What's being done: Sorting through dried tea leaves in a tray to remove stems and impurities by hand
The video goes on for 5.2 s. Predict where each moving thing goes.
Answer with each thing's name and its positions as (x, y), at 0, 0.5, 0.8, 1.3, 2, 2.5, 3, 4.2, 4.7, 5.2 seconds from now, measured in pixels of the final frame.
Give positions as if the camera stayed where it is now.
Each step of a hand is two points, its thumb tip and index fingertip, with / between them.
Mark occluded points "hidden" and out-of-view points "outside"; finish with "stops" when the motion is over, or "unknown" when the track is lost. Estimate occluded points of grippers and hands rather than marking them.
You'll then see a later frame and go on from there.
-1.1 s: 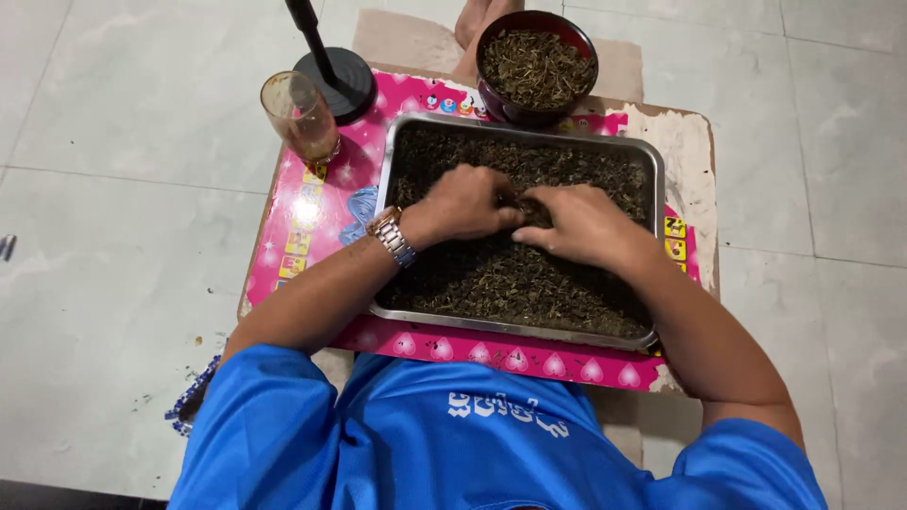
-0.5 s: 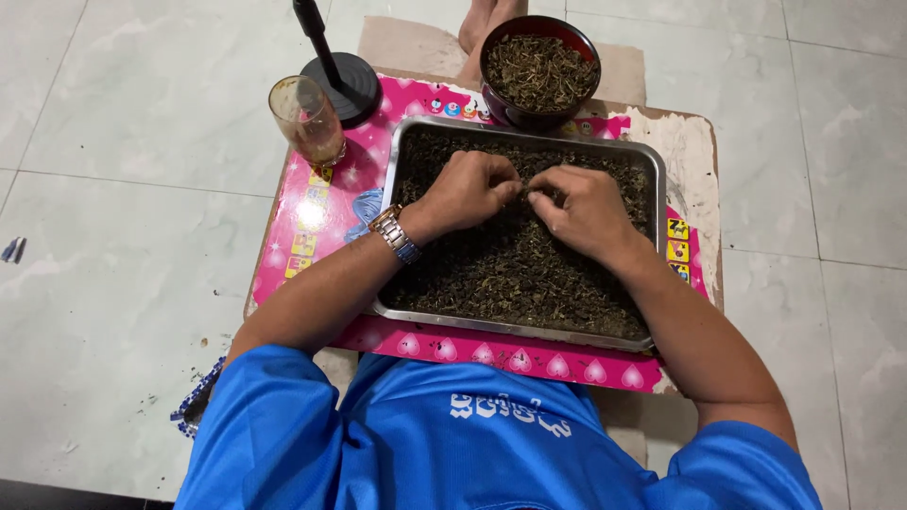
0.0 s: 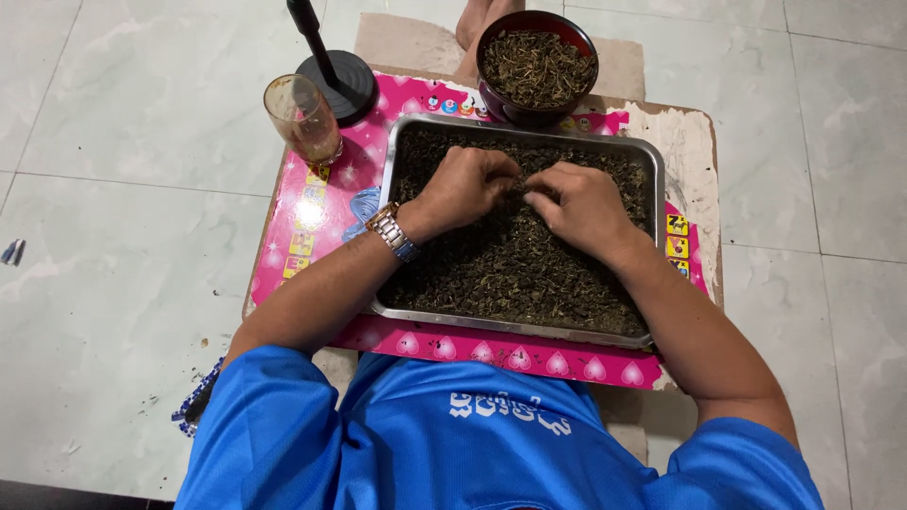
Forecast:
left hand: (511, 179)/(520, 171) (506, 191)/(506, 179) (509, 221)/(511, 213) (504, 195)/(504, 193) (521, 183)/(516, 194) (519, 174)/(519, 179) (509, 183)/(507, 182) (487, 193)/(491, 189) stops
right hand: (531, 193)/(527, 183) (524, 199)/(524, 195) (532, 190)/(527, 185) (525, 203)/(524, 186) (528, 191)/(526, 188) (541, 180)/(541, 180) (563, 45)/(557, 34) (559, 195)/(559, 193) (570, 119)/(565, 110) (584, 160)/(577, 153)

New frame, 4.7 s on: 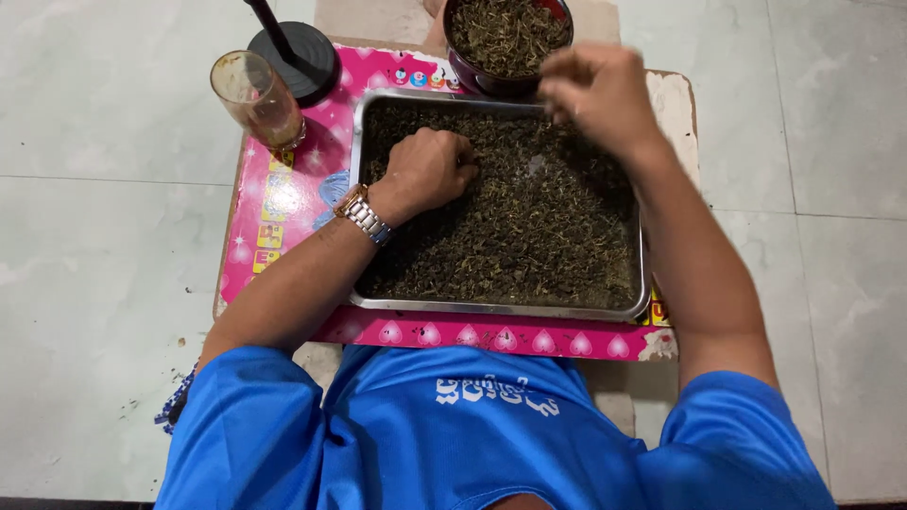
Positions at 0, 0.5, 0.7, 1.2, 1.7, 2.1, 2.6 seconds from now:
dried tea leaves: (502, 207) (502, 207) (502, 207) (511, 208) (489, 180) (494, 211) (494, 211)
left hand: (468, 172)/(465, 165) (466, 171)/(465, 165) (468, 170)/(465, 166) (482, 246)/(471, 186) (413, 158)/(433, 149) (446, 151)/(460, 150) (441, 165)/(455, 164)
right hand: (547, 87)/(542, 77) (564, 130)/(557, 123) (573, 164)/(588, 147) (541, 246)/(552, 173) (531, 148)/(512, 91) (516, 149)/(509, 133) (509, 143)/(498, 136)

